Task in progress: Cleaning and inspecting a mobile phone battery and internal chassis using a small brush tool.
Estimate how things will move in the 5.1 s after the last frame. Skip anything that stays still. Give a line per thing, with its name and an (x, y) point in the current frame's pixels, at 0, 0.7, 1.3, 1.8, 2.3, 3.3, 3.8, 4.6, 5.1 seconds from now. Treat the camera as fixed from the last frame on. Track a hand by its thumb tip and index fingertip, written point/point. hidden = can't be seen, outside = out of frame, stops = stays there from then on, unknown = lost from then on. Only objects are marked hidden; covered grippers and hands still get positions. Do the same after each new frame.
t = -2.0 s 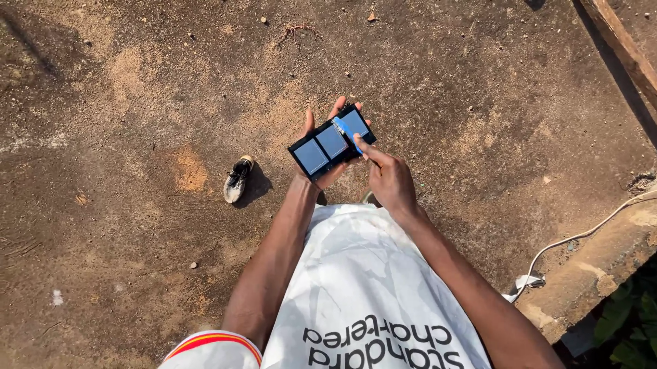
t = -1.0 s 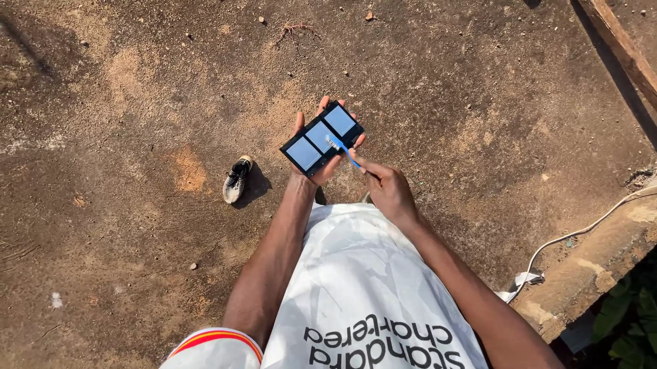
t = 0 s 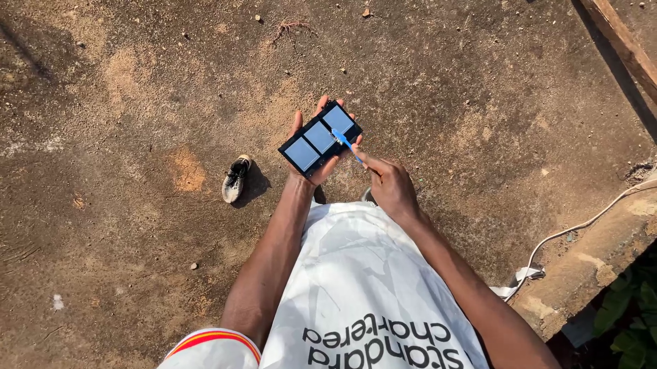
black Dell battery pack: (320, 139) (334, 142) (342, 152) (347, 154) (353, 129) (343, 142) (348, 148) (346, 145) (337, 140)
blue toothbrush: (349, 147) (359, 144) (348, 140) (361, 140) (374, 126) (367, 130) (352, 141) (352, 148) (352, 153)
left hand: (295, 112)/(326, 94) (314, 109)/(349, 98) (340, 123)/(352, 115) (341, 117)/(336, 106) (288, 106)/(313, 91) (306, 112)/(348, 97) (317, 113)/(359, 107) (313, 114)/(353, 105) (298, 114)/(346, 109)
right hand: (371, 171)/(354, 149) (376, 163)/(363, 145) (358, 157)/(354, 165) (359, 157)/(356, 167) (369, 146)/(370, 157) (376, 140)/(371, 153) (364, 149)/(371, 161) (365, 161)/(366, 161) (366, 163)/(373, 172)

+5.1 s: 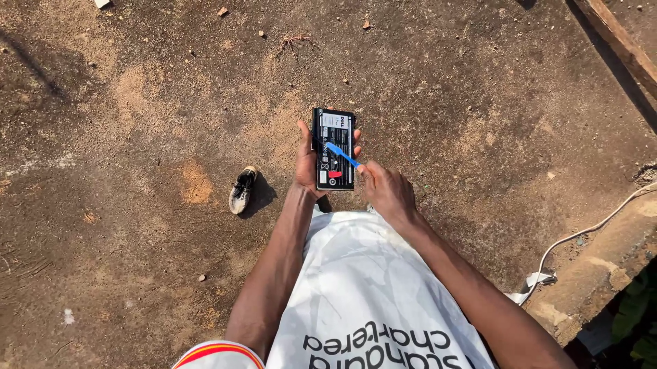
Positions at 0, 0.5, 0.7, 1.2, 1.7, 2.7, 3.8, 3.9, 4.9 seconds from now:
black Dell battery pack: (335, 149) (340, 149) (341, 152) (332, 151) (325, 148) (302, 148) (312, 163) (316, 164) (324, 160)
blue toothbrush: (350, 160) (371, 146) (374, 133) (353, 145) (339, 169) (340, 166) (328, 167) (330, 159) (343, 163)
left hand: (296, 124)/(343, 117) (318, 125)/(353, 124) (318, 126)/(350, 118) (308, 128)/(333, 109) (291, 125)/(331, 113) (261, 136)/(289, 106) (268, 168)/(309, 130) (272, 172)/(311, 135) (282, 159)/(323, 130)
right hand: (364, 170)/(371, 178) (381, 157)/(389, 170) (383, 144)/(390, 160) (362, 155)/(366, 171) (351, 176)/(360, 186) (351, 173)/(363, 185) (347, 165)/(359, 166) (346, 155)/(362, 159) (349, 159)/(358, 158)

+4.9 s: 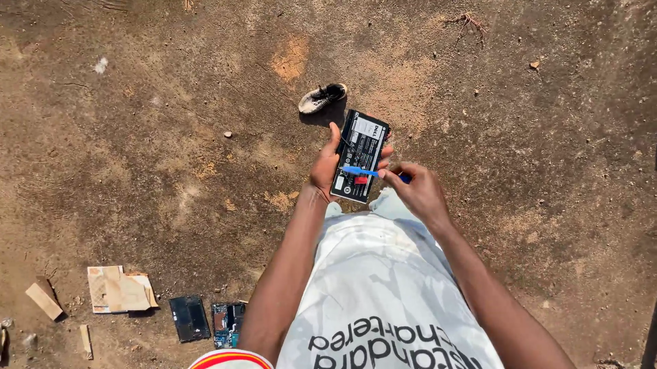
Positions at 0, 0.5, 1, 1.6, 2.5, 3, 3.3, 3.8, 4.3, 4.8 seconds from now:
black Dell battery pack: (359, 157) (360, 159) (363, 148) (353, 146) (359, 145) (366, 147) (369, 150) (373, 154) stops
blue toothbrush: (372, 173) (373, 166) (380, 169) (373, 169) (383, 157) (393, 154) (403, 156) (395, 160) (407, 163) (397, 152)
left hand: (328, 124)/(382, 132) (352, 128)/(383, 142) (364, 129)/(378, 135) (340, 126)/(360, 134) (344, 120)/(365, 141) (350, 116)/(362, 139) (355, 117)/(360, 133) (358, 121)/(363, 137) (360, 121)/(366, 136) (358, 124)/(374, 144)
right hand: (380, 175)/(387, 178) (385, 171)/(389, 173) (391, 173)/(396, 177) (385, 182)/(387, 195) (393, 168)/(396, 187) (403, 163)/(409, 182) (415, 166)/(421, 179) (407, 169)/(414, 178) (416, 173)/(424, 185) (406, 162)/(411, 176)

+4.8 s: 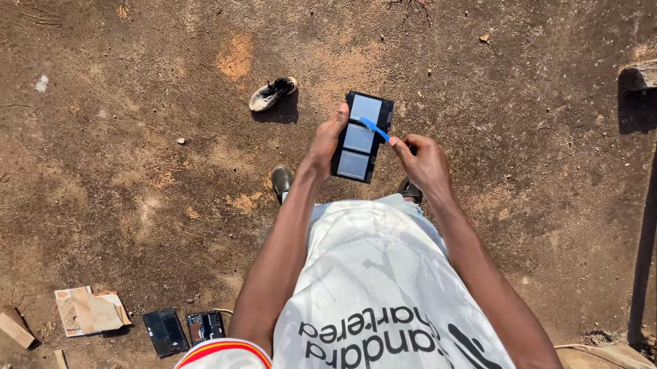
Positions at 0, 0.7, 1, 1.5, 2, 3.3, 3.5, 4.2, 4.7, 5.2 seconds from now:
black Dell battery pack: (361, 137) (361, 140) (363, 145) (359, 149) (358, 144) (345, 139) (348, 141) (341, 136) (351, 134) (341, 128)
blue toothbrush: (383, 134) (377, 137) (375, 139) (379, 142) (369, 142) (359, 154) (368, 141) (357, 162) (375, 150) (365, 159)
left hand: (341, 110)/(358, 129) (344, 108)/(383, 114) (351, 113)/(382, 129) (349, 115)/(382, 129) (348, 116)/(377, 132) (343, 115)/(353, 125) (348, 121)/(354, 119) (335, 112)/(345, 118) (347, 122)/(348, 108) (328, 109)/(351, 112)
right hand: (392, 143)/(398, 157) (388, 144)/(392, 156) (387, 144)/(391, 156) (389, 147)/(399, 162) (381, 151)/(381, 152) (374, 162)/(382, 177) (379, 152)/(385, 164) (371, 171)/(377, 182) (386, 163)/(387, 181) (377, 171)/(378, 187)

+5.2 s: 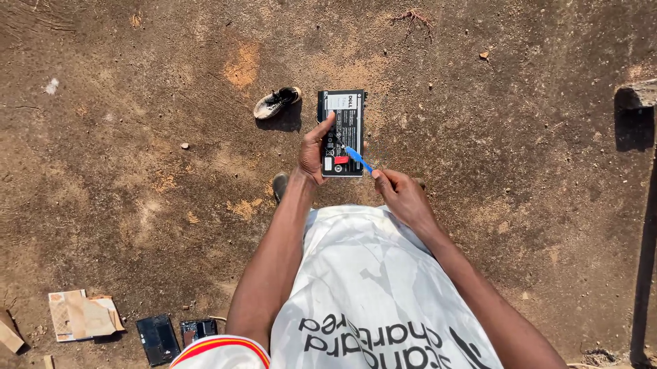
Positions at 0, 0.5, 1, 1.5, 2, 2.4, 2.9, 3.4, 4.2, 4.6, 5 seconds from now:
black Dell battery pack: (342, 133) (345, 135) (351, 140) (352, 139) (351, 142) (351, 144) (358, 146) (356, 151) (360, 153) (357, 147) (354, 144)
blue toothbrush: (364, 164) (368, 159) (358, 169) (354, 169) (364, 146) (364, 151) (377, 132) (376, 135) (373, 142) (367, 148) (375, 147)
left hand: (330, 114)/(351, 117) (324, 112)/(366, 109) (323, 112)/(376, 118) (330, 113)/(373, 118) (328, 115)/(371, 117) (331, 117)/(373, 121) (345, 121)/(379, 131) (347, 126)/(375, 137) (356, 127)/(377, 145) (350, 132)/(377, 132) (343, 123)/(372, 122)
right hand: (376, 176)/(377, 192) (381, 168)/(387, 185) (370, 177)/(378, 189) (369, 177)/(372, 189) (382, 156)/(382, 164) (377, 161)/(379, 177) (388, 145)/(382, 155) (387, 147)/(379, 158) (382, 152)/(378, 168) (378, 160)/(377, 174) (387, 156)/(391, 177)

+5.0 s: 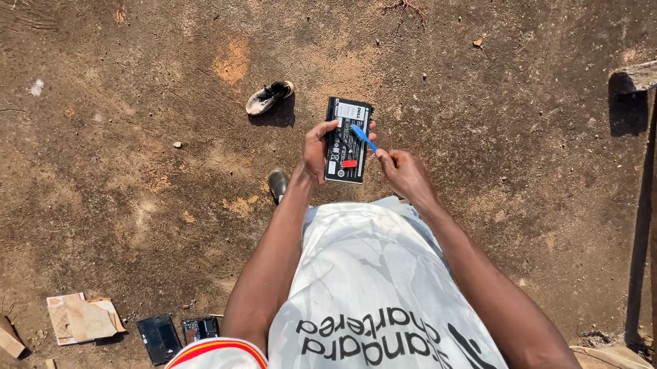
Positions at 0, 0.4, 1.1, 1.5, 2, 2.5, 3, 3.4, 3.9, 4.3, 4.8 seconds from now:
black Dell battery pack: (348, 140) (349, 145) (352, 140) (351, 133) (355, 134) (355, 139) (352, 134) (353, 135) (352, 133) (335, 126) (320, 119)
blue toothbrush: (370, 142) (379, 138) (380, 117) (358, 133) (373, 114) (370, 117) (353, 142) (359, 131) (354, 145) (349, 158) (356, 156)
left hand: (336, 120)/(366, 117) (347, 128)/(368, 133) (338, 120)/(369, 117) (326, 107)/(361, 104) (334, 108)/(368, 115) (335, 113)/(363, 117) (324, 107)/(361, 105) (327, 107)/(368, 110) (325, 105)/(365, 103) (319, 106)/(349, 94) (309, 108)/(327, 85)
right hand: (382, 151)/(387, 172) (389, 147)/(394, 168) (392, 126)/(393, 148) (370, 143)/(375, 163) (385, 123)/(381, 139) (380, 127)/(383, 151) (364, 151)/(368, 170) (370, 141)/(373, 160) (366, 154)/(368, 168) (363, 168)/(364, 179) (367, 167)/(372, 180)

